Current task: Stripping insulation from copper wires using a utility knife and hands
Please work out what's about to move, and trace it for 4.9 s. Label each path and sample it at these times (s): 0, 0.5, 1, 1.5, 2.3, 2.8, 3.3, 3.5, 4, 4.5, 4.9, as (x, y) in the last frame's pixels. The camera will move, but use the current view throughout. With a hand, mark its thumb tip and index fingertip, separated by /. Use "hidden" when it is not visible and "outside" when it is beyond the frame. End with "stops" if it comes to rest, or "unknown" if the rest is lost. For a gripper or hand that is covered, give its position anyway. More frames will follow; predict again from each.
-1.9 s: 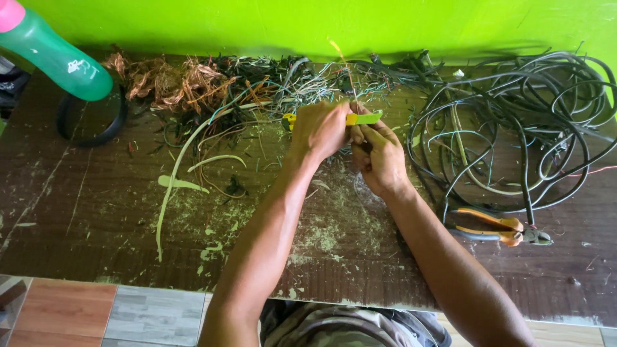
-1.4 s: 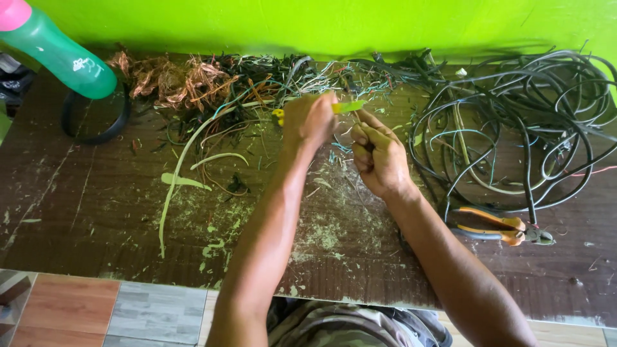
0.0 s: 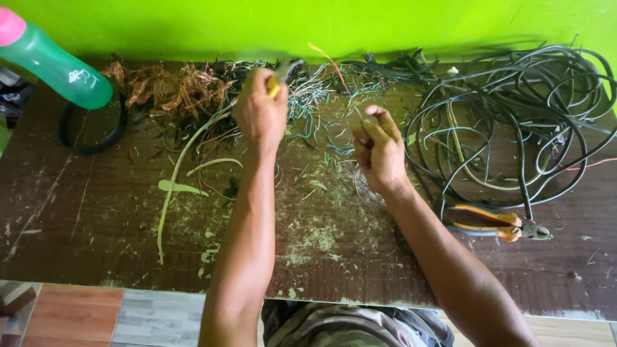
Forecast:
yellow utility knife: (274, 87) (335, 110) (330, 105) (341, 116) (348, 118) (343, 113) (341, 112) (350, 118) (347, 114) (350, 115) (322, 99)
left hand: (286, 85)/(282, 79) (342, 107)/(343, 99) (334, 106)/(335, 98) (337, 118)/(338, 108) (336, 108)/(333, 121) (336, 101)/(332, 120) (340, 107)/(349, 110) (344, 105)/(345, 115) (335, 104)/(337, 117) (344, 103)/(339, 115) (321, 102)/(322, 99)
right hand: (368, 119)/(369, 107) (368, 119)/(368, 107) (358, 126)/(349, 108) (361, 122)/(350, 108) (362, 122)/(352, 107) (363, 125)/(359, 110) (362, 126)/(355, 105) (364, 124)/(357, 99) (365, 123)/(359, 106) (362, 125)/(356, 109) (370, 127)/(362, 101)

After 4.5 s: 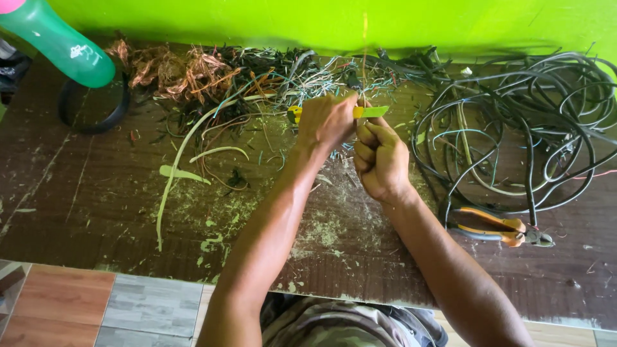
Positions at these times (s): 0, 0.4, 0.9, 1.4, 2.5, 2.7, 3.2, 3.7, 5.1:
yellow utility knife: (357, 113) (328, 95) (355, 113) (312, 92) (355, 111) (356, 113) (356, 112) (342, 97) (291, 77)
thin copper wire: (364, 85) (366, 86) (366, 86) (376, 89) (360, 87) (362, 87) (363, 83) (372, 82) (402, 78)
left hand: (352, 100)/(346, 112) (327, 98)/(328, 95) (361, 110)/(361, 104) (323, 91)/(316, 90) (347, 101)/(347, 104) (347, 103)/(347, 106) (352, 96)/(348, 102) (335, 102)/(340, 91) (295, 72)/(296, 63)
right hand: (370, 123)/(365, 107) (378, 126)/(371, 99) (377, 124)/(374, 107) (387, 118)/(382, 102) (374, 120)/(367, 111) (373, 119)/(365, 109) (372, 123)/(363, 99) (380, 123)/(371, 99) (409, 103)/(403, 90)

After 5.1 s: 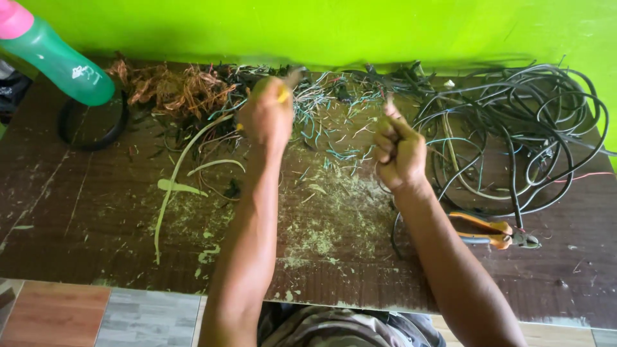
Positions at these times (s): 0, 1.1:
yellow utility knife: (282, 94) (324, 108)
thin copper wire: (386, 93) (336, 110)
left hand: (286, 90)/(287, 82) (335, 101)/(337, 90)
right hand: (393, 116)/(387, 104) (354, 137)/(343, 125)

